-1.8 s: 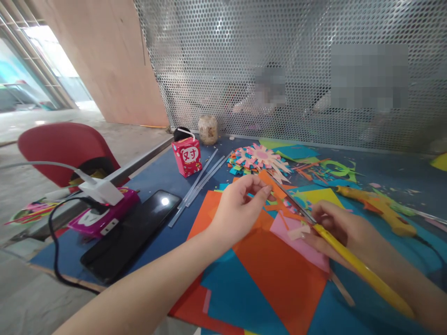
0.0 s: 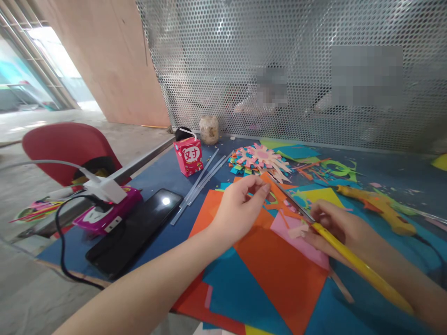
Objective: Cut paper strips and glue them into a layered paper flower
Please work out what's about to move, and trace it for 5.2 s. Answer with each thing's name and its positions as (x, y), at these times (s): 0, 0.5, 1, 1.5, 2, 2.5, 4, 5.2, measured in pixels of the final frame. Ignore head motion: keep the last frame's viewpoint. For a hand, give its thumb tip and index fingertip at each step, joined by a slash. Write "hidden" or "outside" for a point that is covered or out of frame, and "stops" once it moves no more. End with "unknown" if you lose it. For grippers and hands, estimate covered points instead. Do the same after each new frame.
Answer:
yellow-handled scissors: (321, 230) (321, 230) (321, 230) (321, 231) (324, 224) hidden (324, 214) (337, 201)
orange paper strip: (271, 185) (271, 186) (275, 191) (280, 196) (271, 185) (267, 178) (262, 188) (291, 185)
left hand: (268, 185)/(270, 196) (268, 185)/(271, 196) (274, 190)/(276, 202) (278, 192)/(279, 206) (270, 184)/(269, 196) (261, 178)/(262, 189) (269, 201)/(275, 200) (283, 192)/(286, 193)
right hand: (298, 234)/(314, 230) (297, 234)/(315, 230) (300, 237)/(312, 230) (296, 232)/(313, 229) (298, 224)/(316, 223) unknown

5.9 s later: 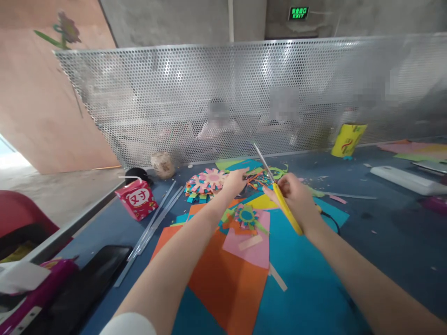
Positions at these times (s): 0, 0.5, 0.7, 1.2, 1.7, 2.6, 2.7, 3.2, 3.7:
yellow-handled scissors: (277, 190) (259, 204) (257, 206) (257, 207) (254, 218) (241, 223) (237, 224) (234, 213) (240, 196)
orange paper strip: hidden hidden hidden (226, 217) (222, 206) (256, 259) (255, 257) (242, 245) (230, 232)
left hand: (253, 177)/(251, 171) (228, 230)/(232, 214) (225, 229)/(235, 217) (226, 224)/(236, 219) (222, 212)/(220, 213) (261, 267)/(263, 267) (254, 260)/(262, 261) (244, 258)/(258, 254) (232, 244)/(240, 248)
right hand: (265, 190)/(281, 190) (255, 206)/(265, 203) (253, 208)/(263, 204) (253, 209)/(263, 206) (243, 220)/(254, 214) (242, 227)/(242, 214) (238, 224)/(237, 213) (230, 227)/(239, 201) (232, 208)/(241, 195)

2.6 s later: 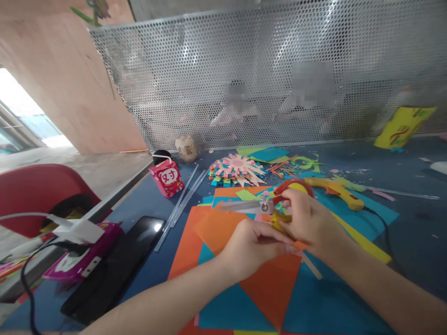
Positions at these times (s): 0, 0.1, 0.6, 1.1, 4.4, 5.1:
yellow-handled scissors: (272, 207) (270, 208) (267, 196) (273, 179) hidden (285, 221)
orange paper strip: (292, 243) (292, 241) (278, 228) (264, 214) (225, 182) (224, 181)
left hand: (300, 251)/(303, 251) (291, 244)/(301, 246) (282, 240)/(297, 239) (270, 226)/(280, 230) (231, 185)/(225, 196) (228, 185)/(223, 195)
right hand: (273, 211)/(274, 198) (272, 208)/(271, 196) (261, 209)/(275, 184) (263, 191)/(274, 178) unknown

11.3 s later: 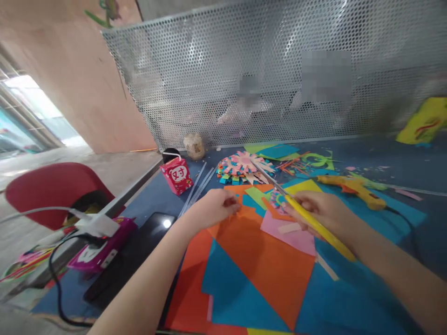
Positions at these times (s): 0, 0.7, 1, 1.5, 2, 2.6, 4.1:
yellow-handled scissors: hidden (301, 205) (300, 203) (306, 198) (306, 199) (328, 168) (323, 169)
orange paper strip: (237, 201) (236, 206) (239, 204) (239, 197) (238, 200) (250, 180) (264, 192)
left hand: (237, 207)/(236, 214) (245, 220)/(235, 211) (247, 213)/(236, 206) (249, 204)/(238, 200) (241, 203)/(236, 204) (255, 182)/(249, 179) (266, 198)/(266, 189)

